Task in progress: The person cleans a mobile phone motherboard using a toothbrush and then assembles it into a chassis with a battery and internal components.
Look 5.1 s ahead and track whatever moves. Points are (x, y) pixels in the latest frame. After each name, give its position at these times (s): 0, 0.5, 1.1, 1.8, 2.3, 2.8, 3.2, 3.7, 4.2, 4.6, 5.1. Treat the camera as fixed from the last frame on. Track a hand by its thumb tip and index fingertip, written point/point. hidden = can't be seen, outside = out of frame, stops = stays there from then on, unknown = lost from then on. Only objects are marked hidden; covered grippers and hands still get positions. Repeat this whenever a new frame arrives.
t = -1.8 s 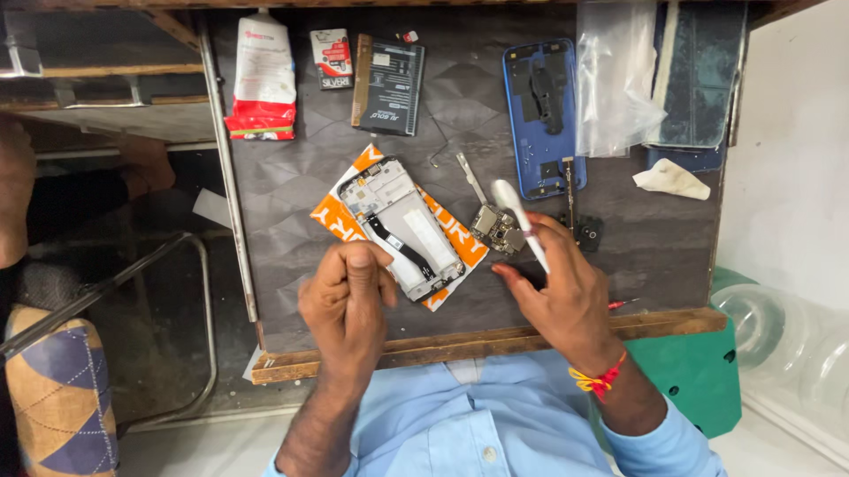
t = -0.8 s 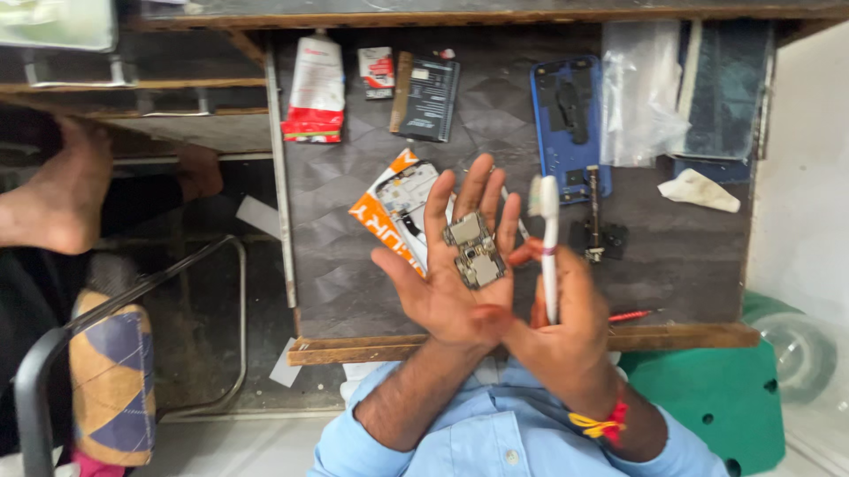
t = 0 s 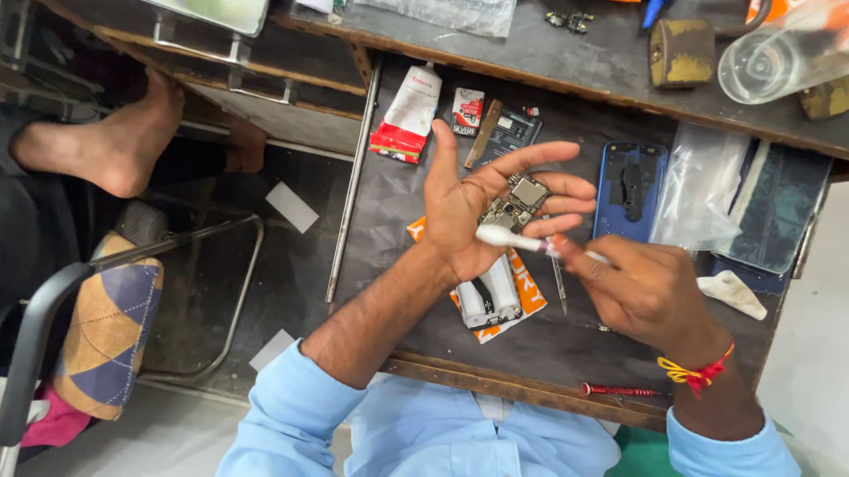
small phone motherboard: (513, 207) (516, 212) (518, 209) (506, 204) (510, 213) (514, 217) (517, 223) (513, 220) stops
white and purple toothbrush: (550, 248) (565, 233) (560, 244) (574, 241) (584, 229) (565, 244) (588, 222) (589, 221) (574, 231) (577, 227) (586, 230)
left hand: (428, 122)/(568, 149) (431, 127)/(577, 160) (429, 126)/(576, 158) (416, 127)/(555, 150) (424, 131)/(565, 164) (434, 131)/(573, 172) (447, 136)/(577, 182) (448, 140)/(570, 185) (448, 138)/(572, 183) (448, 137)/(569, 183) (456, 135)/(570, 185)
right hand: (578, 266)/(556, 243) (591, 258)/(576, 229) (583, 259)/(573, 244) (598, 260)/(584, 235) (607, 246)/(595, 218) (596, 263)/(580, 245) (614, 242)/(601, 214) (607, 238)/(600, 209) (604, 256)/(588, 225) (602, 251)/(591, 224) (609, 252)/(598, 222)

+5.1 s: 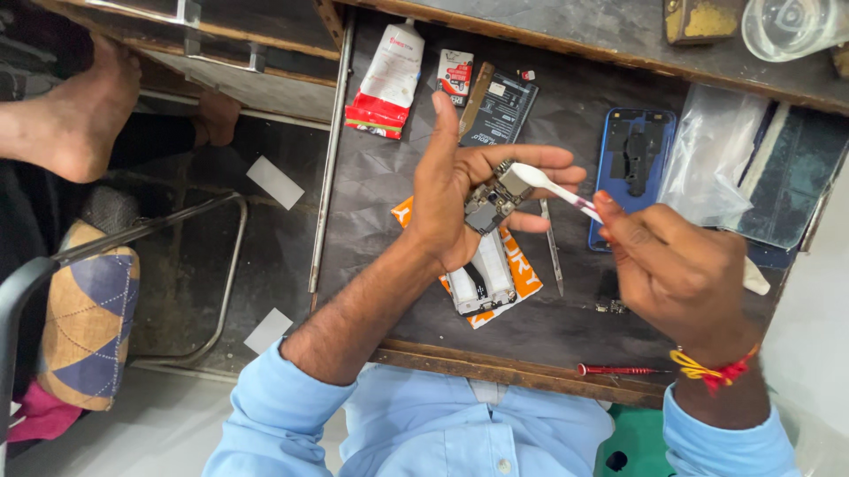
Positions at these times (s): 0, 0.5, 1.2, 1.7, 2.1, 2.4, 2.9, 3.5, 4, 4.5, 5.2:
small phone motherboard: (497, 197) (501, 200) (498, 201) (493, 189) (482, 184) (480, 180) (478, 180) (478, 178) (482, 182) stops
white and purple toothbrush: (582, 204) (582, 201) (572, 204) (557, 217) (566, 201) (540, 230) (529, 240) (552, 219) (557, 215) (548, 222) (560, 213)
left hand: (433, 99)/(566, 154) (441, 102)/(567, 158) (446, 105)/(566, 156) (429, 98)/(557, 143) (411, 96)/(524, 153) (398, 97)/(509, 142) (393, 100)/(504, 143) (388, 102)/(505, 139) (394, 101)/(519, 147) stops
right hand: (607, 227)/(596, 196) (607, 224)/(597, 197) (601, 229)/(586, 199) (589, 240)/(571, 213) (590, 230)/(574, 200) (575, 249)/(552, 225) (572, 262)/(541, 236) (576, 236)/(563, 215) (584, 231)/(577, 231) (583, 239)/(567, 230) (593, 229)/(576, 222)

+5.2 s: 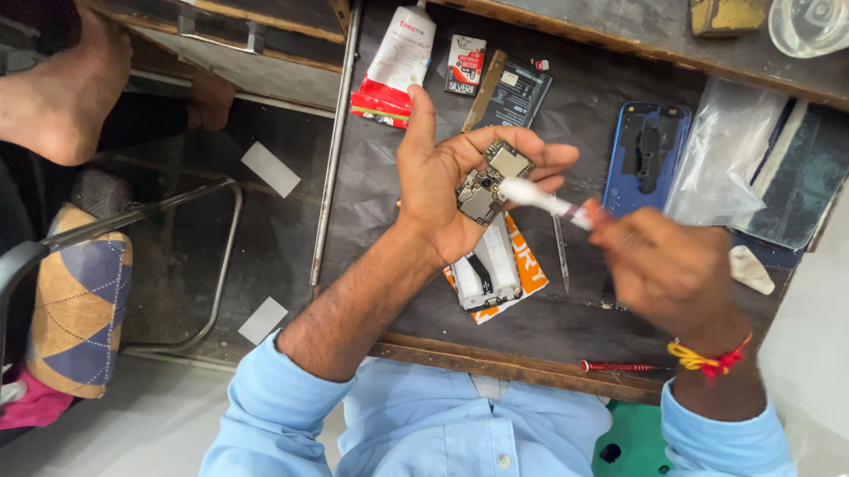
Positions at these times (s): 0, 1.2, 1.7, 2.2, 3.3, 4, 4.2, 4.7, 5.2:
small phone motherboard: (495, 183) (492, 178) (498, 185) (500, 186) (502, 190) (535, 220) (546, 233) (583, 204) (575, 207)
white and purple toothbrush: (572, 212) (548, 240) (546, 245) (594, 232) (585, 222) (631, 189) (621, 186) (685, 181) (679, 188)
left hand: (402, 90)/(536, 145) (393, 98)/(498, 145) (395, 113)/(501, 154) (392, 105)/(511, 164) (399, 105)/(543, 164) (460, 128)/(575, 204) (497, 136)/(599, 213) (574, 219)/(582, 182) (567, 220)/(563, 188)
right hand: (604, 229)/(588, 222) (583, 258)/(556, 233) (592, 269)/(558, 241) (619, 250)/(608, 223) (611, 240)/(605, 230) (584, 248)/(576, 214) (567, 240)/(569, 213) (605, 224)/(616, 221) (597, 228)/(607, 225)

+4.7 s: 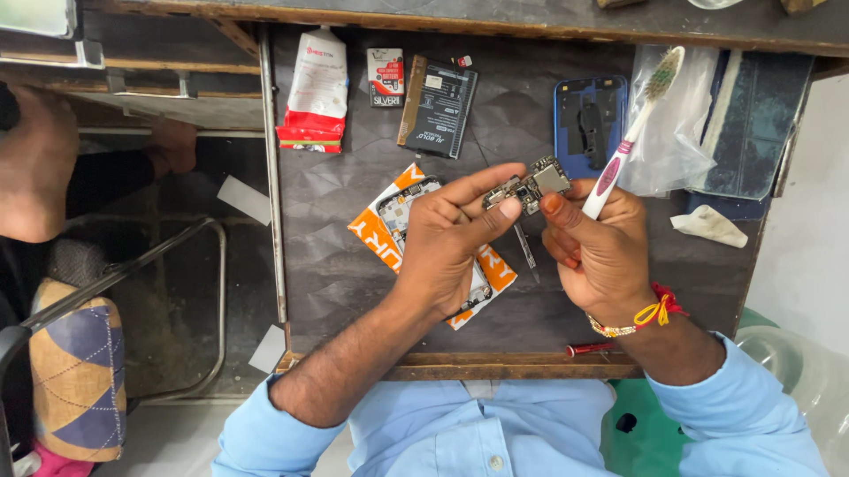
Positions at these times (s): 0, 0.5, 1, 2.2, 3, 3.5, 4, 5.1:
small phone motherboard: (527, 189) (521, 193) (513, 183) (466, 152) (474, 146) (455, 135) (449, 133) (465, 154)
white and purple toothbrush: (625, 147) (621, 155) (605, 141) (534, 160) (550, 142) (529, 168) (542, 159) (582, 155)
left hand: (517, 208)/(522, 167) (512, 209)/(504, 176) (497, 197)/(499, 163) (453, 160)/(458, 123) (457, 159)/(461, 126) (431, 153)/(438, 117) (427, 150)/(432, 115) (437, 169)/(445, 134)
right hand: (554, 205)/(564, 199) (548, 209)/(558, 204) (553, 199)/(550, 188) (557, 188)/(551, 149) (580, 177)/(563, 132) (558, 195)/(539, 160) (567, 183)/(551, 146) (553, 207)/(552, 182)

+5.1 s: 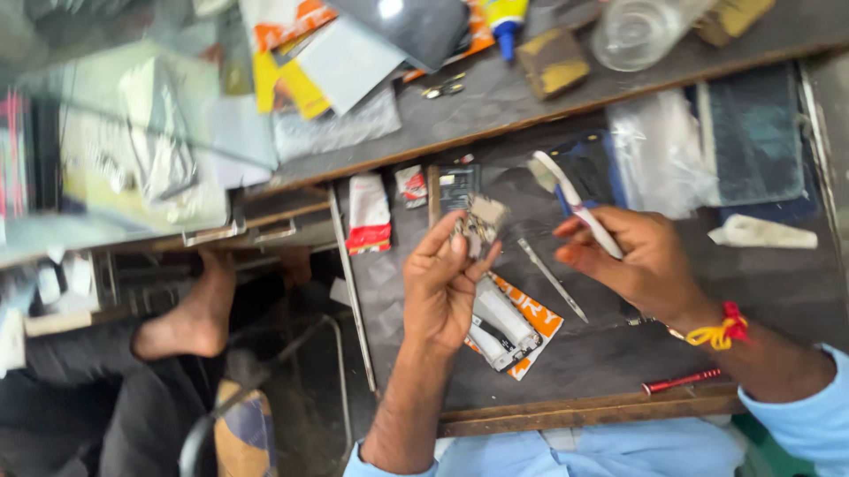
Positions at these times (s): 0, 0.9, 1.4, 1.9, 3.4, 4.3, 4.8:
small phone motherboard: (479, 227) (459, 266) (426, 257) (435, 259) (432, 259) (501, 274) (443, 259)
white and purple toothbrush: (578, 208) (504, 277) (496, 277) (494, 276) (535, 267) (558, 209) (519, 254)
left hand: (457, 243)/(461, 214) (362, 245)/(463, 196) (329, 258)/(422, 193) (341, 256)/(442, 198) (346, 244)/(432, 200) (398, 237)/(514, 206) (348, 245)/(444, 198)
right hand: (562, 256)/(560, 235) (524, 291)/(509, 254) (540, 296)/(497, 276) (540, 299)/(496, 275) (532, 281)/(539, 259) (541, 263)/(535, 252) (537, 273)/(517, 237)

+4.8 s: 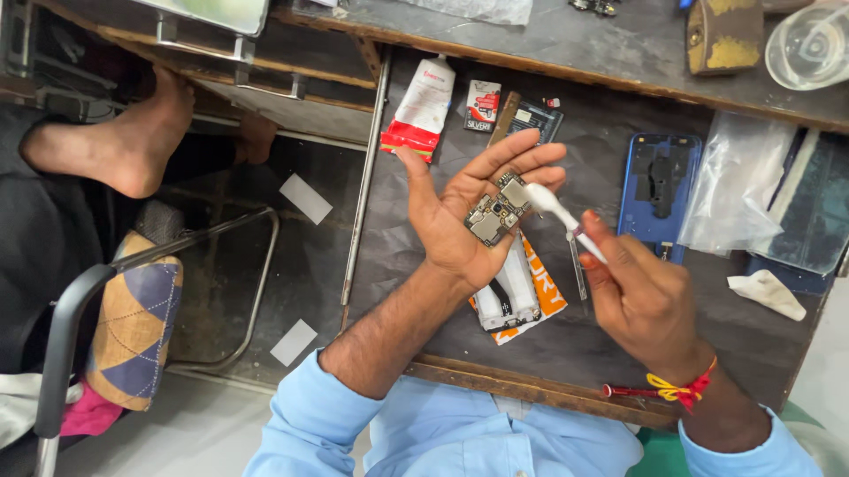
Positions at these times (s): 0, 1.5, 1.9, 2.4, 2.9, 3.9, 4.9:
small phone motherboard: (500, 208) (573, 231) (580, 226) (577, 227) (569, 239) (545, 250) (509, 226)
white and purple toothbrush: (577, 231) (674, 198) (684, 203) (677, 208) (668, 200) (639, 203) (577, 226)
left hand: (392, 154)/(532, 142) (554, 207)/(571, 195) (570, 235)/(565, 200) (567, 233)/(567, 195) (508, 178)/(585, 187) (457, 184)/(583, 162) (414, 170)/(546, 144)
right hand: (585, 255)/(586, 212) (603, 241)/(613, 233) (605, 240)/(616, 230) (603, 245)/(613, 233) (600, 245)/(609, 235) (582, 252)/(585, 236) (600, 251)/(586, 223)

